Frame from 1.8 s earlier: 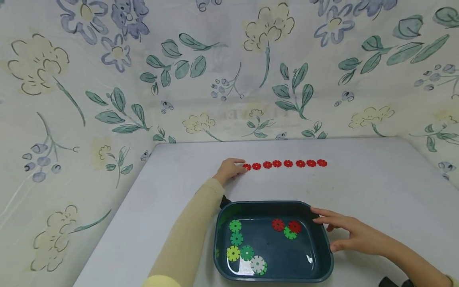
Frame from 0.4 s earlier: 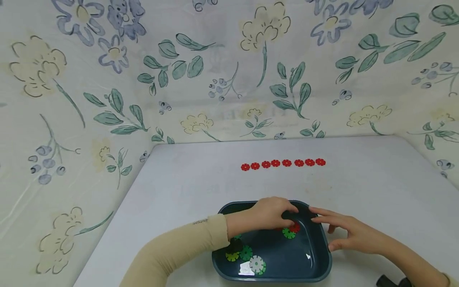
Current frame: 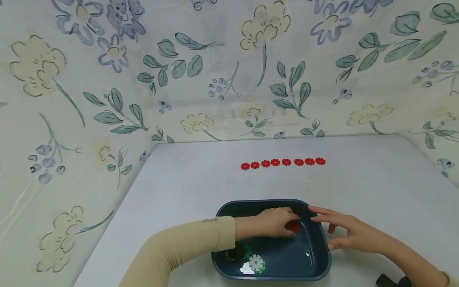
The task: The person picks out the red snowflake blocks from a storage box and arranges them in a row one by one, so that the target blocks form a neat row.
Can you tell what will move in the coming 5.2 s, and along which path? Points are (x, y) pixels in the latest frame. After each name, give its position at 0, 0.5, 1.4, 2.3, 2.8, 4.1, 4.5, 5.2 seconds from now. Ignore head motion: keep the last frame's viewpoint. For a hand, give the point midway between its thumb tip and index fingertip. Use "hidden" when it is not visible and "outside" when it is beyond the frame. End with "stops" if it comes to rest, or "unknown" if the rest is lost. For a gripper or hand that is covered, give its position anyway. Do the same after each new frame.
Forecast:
red snowflake block: (294, 227) (295, 233) (293, 232) (295, 224) (272, 177) (233, 170) stops
left hand: (294, 229) (293, 235) (289, 235) (292, 224) (270, 178) (229, 171) (229, 167) (229, 165)

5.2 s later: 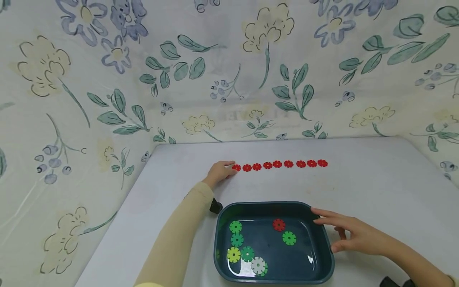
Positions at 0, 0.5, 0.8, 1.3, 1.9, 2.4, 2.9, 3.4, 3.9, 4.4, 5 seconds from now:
red snowflake block: (278, 225) (278, 225) (278, 225) (278, 225) (278, 225) (278, 225) (278, 225) (280, 227) (278, 232) (277, 240) (279, 235)
left hand: (231, 167) (240, 167) (243, 169) (242, 169) (243, 163) (263, 165) (285, 219) (279, 232) (275, 234) (273, 241) (277, 240)

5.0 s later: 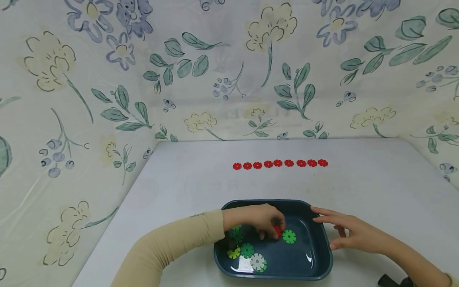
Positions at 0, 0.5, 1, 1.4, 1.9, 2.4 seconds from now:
red snowflake block: (278, 231) (274, 202) (243, 165) (229, 166) (227, 169) (225, 167)
left hand: (276, 236) (273, 204) (242, 165) (227, 166) (224, 170) (223, 168)

